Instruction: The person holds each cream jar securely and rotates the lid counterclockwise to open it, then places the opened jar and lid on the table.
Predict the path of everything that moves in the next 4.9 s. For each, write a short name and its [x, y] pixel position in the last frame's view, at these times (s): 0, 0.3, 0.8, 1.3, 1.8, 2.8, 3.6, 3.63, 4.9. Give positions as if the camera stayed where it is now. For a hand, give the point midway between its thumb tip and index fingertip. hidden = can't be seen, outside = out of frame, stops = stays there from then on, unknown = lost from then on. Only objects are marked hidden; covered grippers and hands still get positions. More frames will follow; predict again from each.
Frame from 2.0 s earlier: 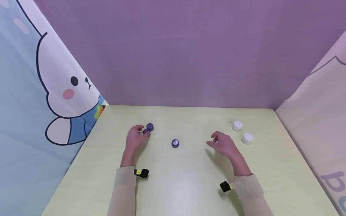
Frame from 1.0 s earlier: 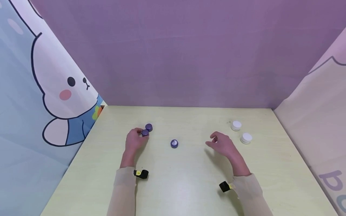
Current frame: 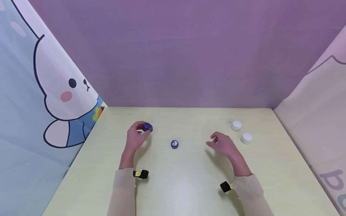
small purple cream jar: [146, 128] [151, 128] [157, 128] [166, 129] [170, 131] [179, 135] [185, 137] [184, 137] [190, 142]
purple jar lid with white liner: [147, 126] [152, 125] [159, 127] [168, 128] [172, 130] [182, 134] [187, 137] [188, 137] [193, 141]
left hand: [146, 127] [151, 127] [156, 129] [165, 130] [170, 132] [179, 135] [185, 139] [185, 139] [191, 143]
right hand: [209, 141] [208, 141] [208, 141] [208, 141] [208, 141] [206, 140] [200, 139] [199, 139] [192, 143]

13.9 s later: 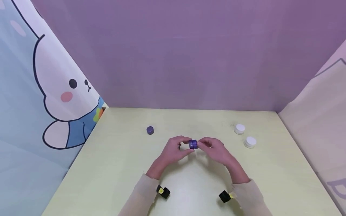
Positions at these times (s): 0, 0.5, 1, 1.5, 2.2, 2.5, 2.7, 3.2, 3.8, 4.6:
purple jar lid with white liner: [195, 144] [195, 144] [196, 145] [196, 144] [197, 146] [196, 145] [196, 145] [197, 146] [199, 145] [206, 139]
right hand: [196, 144] [194, 146] [195, 144] [194, 146] [196, 143] [195, 145] [195, 146] [196, 147] [197, 147] [205, 141]

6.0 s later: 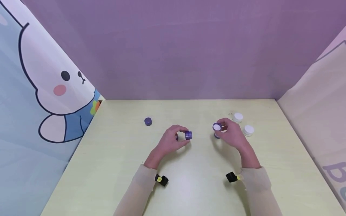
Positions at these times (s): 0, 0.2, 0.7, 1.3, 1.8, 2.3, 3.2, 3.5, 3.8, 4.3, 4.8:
purple jar lid with white liner: [217, 127] [220, 128] [224, 128] [227, 130] [228, 132] stops
right hand: [216, 128] [219, 129] [222, 129] [226, 130] [227, 132] [227, 134] [227, 134] [227, 134] [227, 135] [227, 135] [227, 130]

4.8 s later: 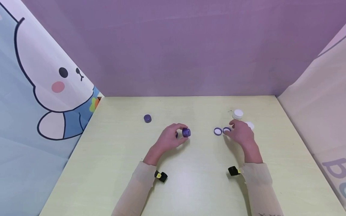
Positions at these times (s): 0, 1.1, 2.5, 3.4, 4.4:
small purple cream jar: [186, 133] [178, 129] [164, 129] [165, 133] [166, 134]
left hand: [186, 134] [178, 130] [165, 130] [165, 134] [165, 135]
right hand: [227, 128] [222, 127] [218, 128] stops

